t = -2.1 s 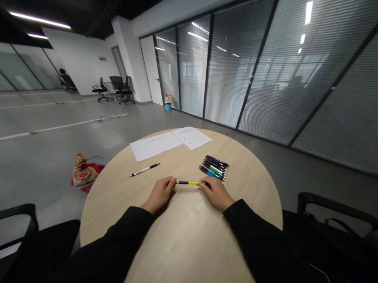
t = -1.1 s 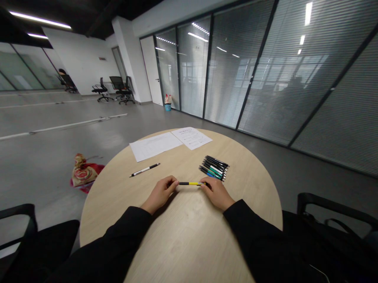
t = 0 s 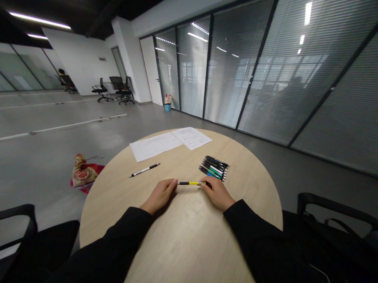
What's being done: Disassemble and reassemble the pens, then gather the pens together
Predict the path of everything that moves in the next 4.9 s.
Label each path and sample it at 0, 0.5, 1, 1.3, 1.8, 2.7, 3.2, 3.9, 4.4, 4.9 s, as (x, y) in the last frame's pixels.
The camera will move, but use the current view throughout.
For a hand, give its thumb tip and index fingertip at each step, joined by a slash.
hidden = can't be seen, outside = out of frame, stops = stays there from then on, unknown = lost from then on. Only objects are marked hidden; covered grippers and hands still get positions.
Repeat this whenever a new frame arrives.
yellow pen with black grip: (192, 183) (192, 183) (192, 184) (192, 184) (192, 185) (192, 184) (192, 185) (191, 185) (190, 184) (184, 183)
left hand: (178, 180)/(173, 192) (181, 185)/(179, 186) (180, 181)/(177, 191) (180, 186)/(178, 187) (179, 182)/(178, 192) (178, 181)/(178, 190) (180, 185)/(179, 187) (180, 186)/(178, 188) (179, 183)/(177, 184) (174, 175)/(172, 179)
right hand: (202, 185)/(199, 185) (202, 185)/(199, 185) (203, 185)/(199, 185) (203, 185)/(199, 185) (202, 185)/(199, 186) (202, 185)/(199, 185) (203, 185)/(199, 186) (202, 186)/(199, 187) (200, 187)/(198, 188) (197, 194)/(188, 183)

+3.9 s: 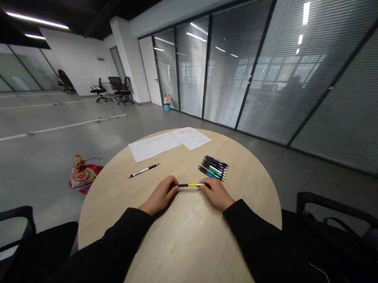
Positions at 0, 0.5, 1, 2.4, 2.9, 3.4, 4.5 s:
yellow pen with black grip: (191, 186) (190, 184) (183, 183) (181, 193) (182, 192) (181, 191) (196, 184)
left hand: (179, 187)/(178, 188) (179, 183)/(176, 184) (173, 175)/(171, 180) (183, 183)/(180, 190) (183, 184)/(180, 190) (182, 182)/(178, 190) (183, 185)/(182, 184)
right hand: (201, 186)/(198, 187) (200, 187)/(197, 188) (196, 194)/(187, 183) (181, 218)/(184, 213) (182, 216)/(184, 212) (184, 213)/(183, 211) (200, 189)/(201, 190)

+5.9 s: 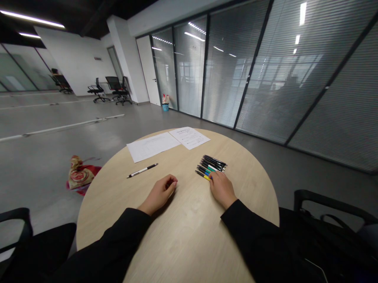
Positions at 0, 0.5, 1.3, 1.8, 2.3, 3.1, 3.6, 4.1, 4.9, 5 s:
white pen with black grip: (142, 171) (143, 170) (143, 174) (150, 177) (164, 181) (182, 188) (182, 187) (184, 184) (187, 181) (188, 181)
left hand: (178, 183)/(177, 185) (157, 177)/(155, 167) (155, 176)/(152, 173) (161, 179)/(161, 177) (168, 180)/(170, 179) (179, 179)/(175, 180) stops
right hand: (213, 179)/(209, 179) (207, 180)/(205, 181) (204, 183)/(201, 185) (202, 185)/(200, 187) (201, 186)/(199, 188) (193, 192)/(192, 187) (192, 196)/(195, 196) (195, 190)/(196, 193) (200, 182)/(199, 183) (201, 182)/(199, 183)

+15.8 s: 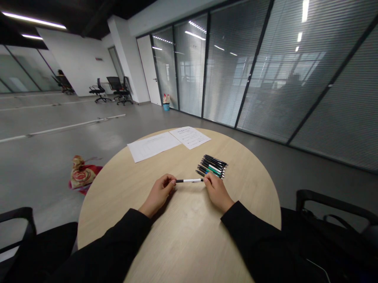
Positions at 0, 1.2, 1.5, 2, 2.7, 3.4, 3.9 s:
right hand: (205, 179)/(206, 184) (205, 177)/(207, 187) (203, 178)/(205, 189) (199, 185)/(201, 189) (200, 183)/(201, 189) stops

